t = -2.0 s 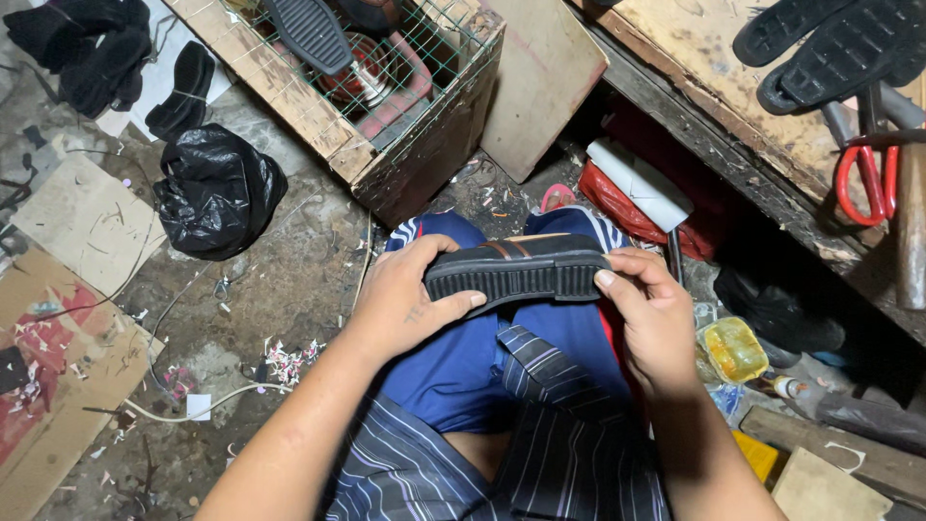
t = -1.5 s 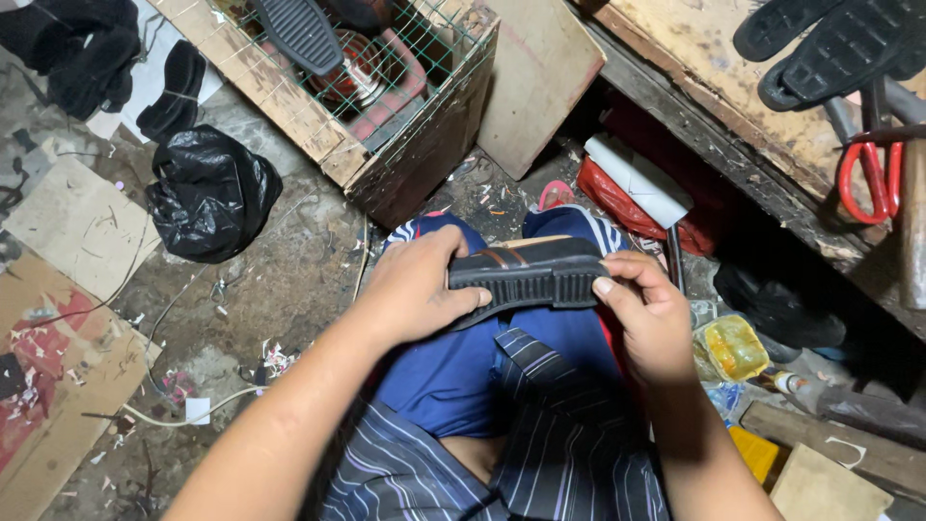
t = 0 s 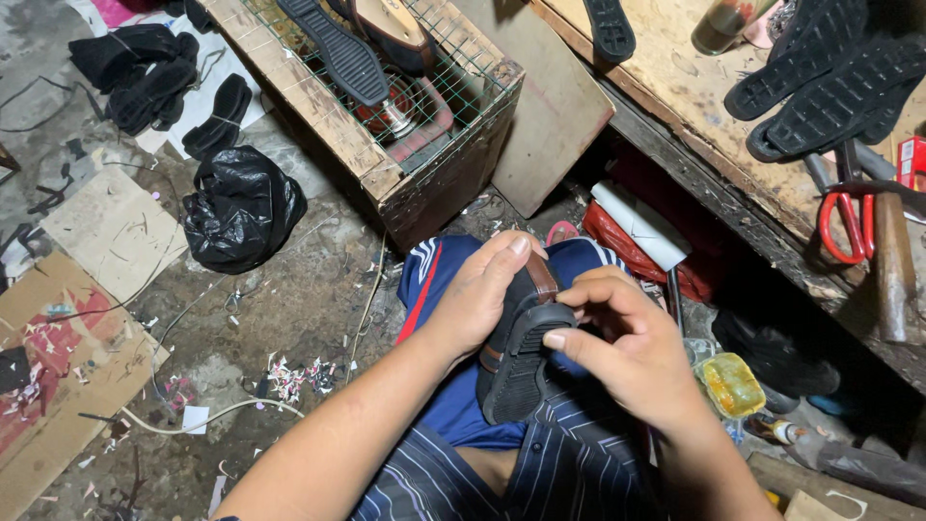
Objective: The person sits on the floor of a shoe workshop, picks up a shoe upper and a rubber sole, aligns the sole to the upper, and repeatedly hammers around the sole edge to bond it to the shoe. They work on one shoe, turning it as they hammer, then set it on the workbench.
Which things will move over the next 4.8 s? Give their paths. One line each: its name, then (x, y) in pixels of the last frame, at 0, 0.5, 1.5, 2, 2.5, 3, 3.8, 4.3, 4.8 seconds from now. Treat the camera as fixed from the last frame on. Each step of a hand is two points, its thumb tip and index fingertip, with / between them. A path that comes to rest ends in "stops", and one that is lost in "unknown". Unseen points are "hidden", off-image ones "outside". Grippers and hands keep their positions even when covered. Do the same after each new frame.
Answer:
black shoe with brown strap and ribbed rubber sole: (521, 340) (523, 343) (508, 345) (497, 346) (501, 312) (502, 311) (505, 319) (502, 328) (507, 316)
left hand: (520, 242)/(542, 261) (527, 248)/(548, 265) (528, 372)/(529, 283) (515, 360)/(520, 302) (510, 341)/(491, 274) (496, 344)/(492, 289) (451, 332)/(456, 295) (446, 342)/(441, 304) (443, 321)/(439, 295)
right hand: (558, 345)/(565, 307) (560, 338)/(568, 307) (530, 371)/(540, 330) (516, 363)/(530, 332) (523, 351)/(527, 296) (505, 344)/(518, 318) (480, 350)/(501, 301) (459, 353)/(475, 329) (467, 338)/(478, 296)

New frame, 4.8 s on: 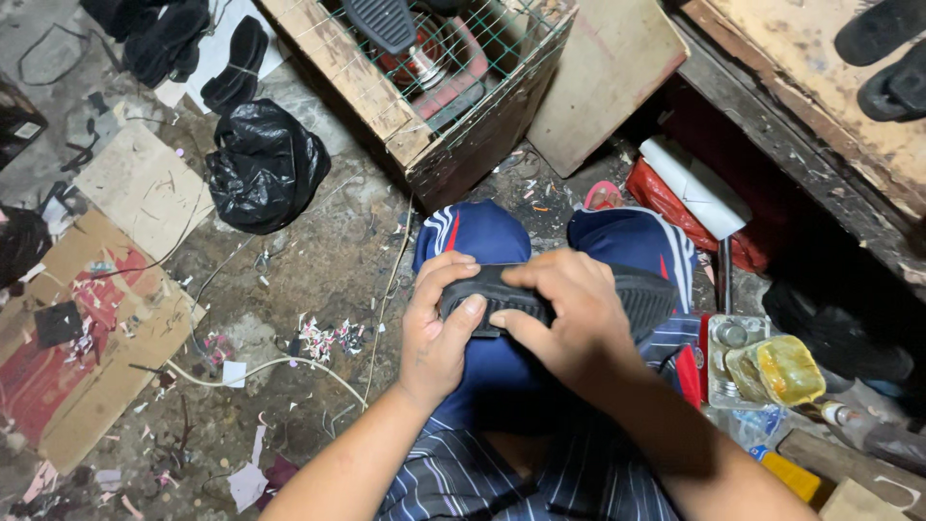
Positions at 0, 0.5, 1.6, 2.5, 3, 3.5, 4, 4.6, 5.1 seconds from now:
black shoe with brown strap and ribbed rubber sole: (550, 300) (549, 294) (551, 294) (564, 288) (556, 290) (562, 291) (565, 298) (575, 303) (574, 307)
left hand: (478, 303)/(474, 273) (480, 290)/(476, 262) (495, 311)/(477, 271) (548, 304)/(551, 256) (567, 310)/(546, 278) (568, 310)/(546, 283) (581, 328)/(572, 261) (586, 326)/(580, 269) unknown
right hand: (504, 323)/(518, 277) (550, 321)/(564, 285) (520, 311)/(535, 288) (589, 309)/(595, 282) (583, 312)/(602, 267) (607, 307)/(625, 289) (601, 313)/(624, 287) (624, 317)/(648, 298) (643, 328)/(660, 300)

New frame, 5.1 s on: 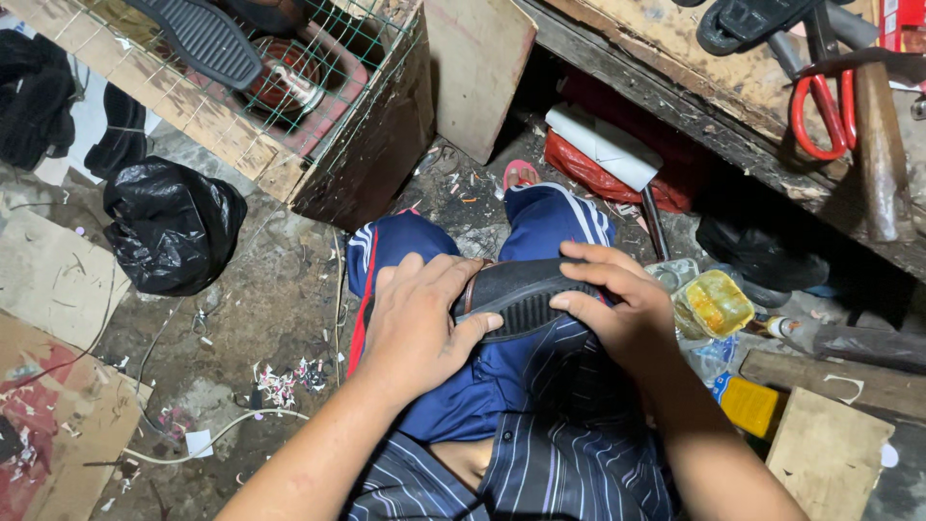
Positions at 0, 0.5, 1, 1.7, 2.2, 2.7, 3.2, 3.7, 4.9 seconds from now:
black shoe with brown strap and ribbed rubber sole: (489, 300) (489, 300) (492, 303) (456, 255) (464, 296) (460, 297) (456, 296) (444, 312) (460, 307)
right hand: (557, 304)/(566, 273) (561, 304)/(581, 265) (574, 303)/(600, 267) (527, 339)/(550, 242) (499, 325)/(499, 277) (490, 306)/(494, 296) (491, 294)/(496, 288) (493, 313)/(502, 293) (520, 332)/(534, 305)

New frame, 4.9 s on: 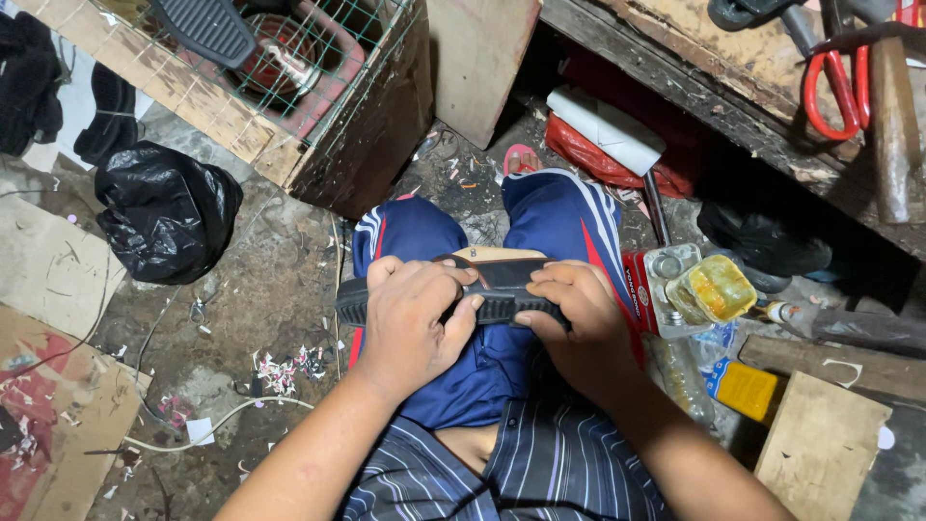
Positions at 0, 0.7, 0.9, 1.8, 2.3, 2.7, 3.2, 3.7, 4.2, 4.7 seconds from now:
black shoe with brown strap and ribbed rubber sole: (460, 291) (458, 292) (454, 293) (459, 283) (464, 287) (445, 287) (441, 286) (443, 292) (436, 297) (457, 290)
left hand: (476, 300)/(459, 301) (476, 303)/(461, 304) (477, 307)/(463, 305) (441, 295)/(428, 285) (428, 304)/(413, 264) (406, 306)/(385, 278) (420, 300)/(384, 283) (422, 301)/(383, 292) (406, 313)/(382, 267) (454, 315)/(440, 254)
right hand: (521, 316)/(536, 289) (509, 319)/(516, 282) (500, 309)/(514, 281) (475, 293)/(483, 277) (478, 291)/(494, 260) (474, 291)/(482, 258) (458, 294)/(462, 272) (455, 308)/(456, 265) (463, 305)/(454, 262) (472, 316)/(471, 273)

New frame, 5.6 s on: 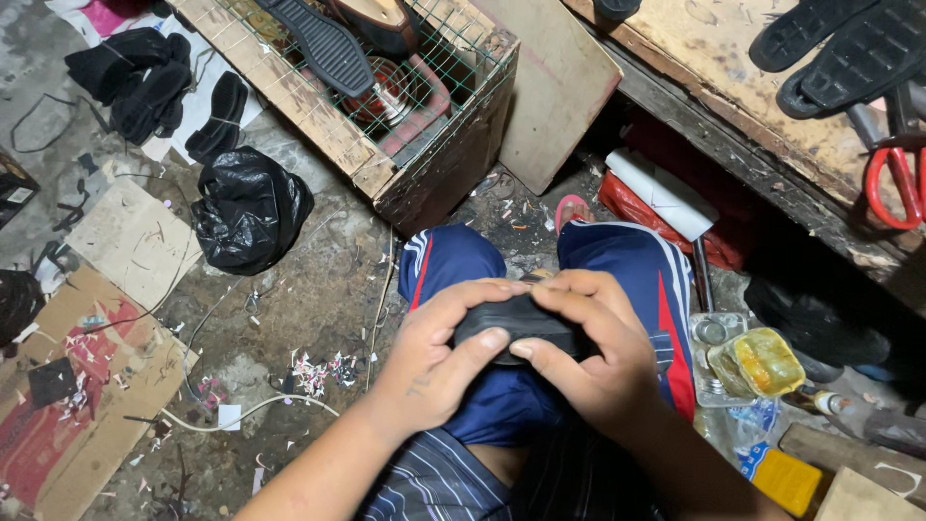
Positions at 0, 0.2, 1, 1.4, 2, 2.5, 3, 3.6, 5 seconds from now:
black shoe with brown strap and ribbed rubber sole: (521, 321) (506, 322) (509, 320) (515, 323) (557, 311) (524, 323) (545, 313) (551, 290) (538, 283)
left hand: (501, 334)/(510, 295) (487, 338)/(492, 295) (480, 336)/(476, 309) (489, 355)/(481, 324) (574, 352)/(554, 286) (538, 366)/(524, 298) (610, 360)/(593, 257) (494, 314)/(483, 263) (486, 289)/(474, 261)
right hand: (525, 347)/(543, 299) (517, 342)/(525, 308) (511, 347)/(528, 312) (515, 361)/(519, 312) (591, 348)/(595, 295) (545, 375)/(557, 300) (622, 349)/(633, 303) (627, 305)/(638, 262) (694, 239)/(731, 197)

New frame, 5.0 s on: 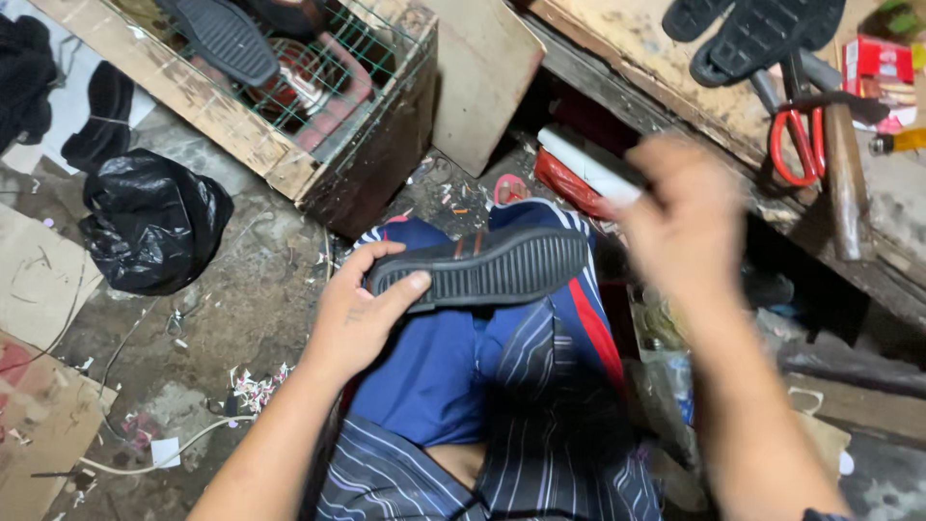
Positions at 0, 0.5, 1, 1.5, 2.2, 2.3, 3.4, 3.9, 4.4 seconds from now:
black shoe with brown strap and ribbed rubber sole: (477, 269) (488, 265) (494, 260) (496, 259) (490, 270) (484, 271) (460, 330) (448, 324) (447, 324)
wooden-handled hammer: (843, 168) (881, 163) (583, 343) (566, 311) (686, 353) (611, 329) (583, 326) (540, 301) (536, 304)
left hand: (425, 281)/(410, 253) (431, 253)/(429, 249) (435, 248)/(433, 245) (437, 244)/(438, 240) (421, 235)/(429, 247) (420, 236)/(427, 248) (428, 273)/(429, 268) (438, 283)/(434, 266) (440, 282)/(433, 271)
right hand: (622, 210)/(652, 166) (819, 195)/(843, 174) (542, 358)/(561, 312) (575, 344)/(589, 319) (606, 355)/(617, 342) (617, 361)/(627, 350) (553, 325)/(549, 324) (503, 327)/(516, 320) (510, 306)/(514, 303)

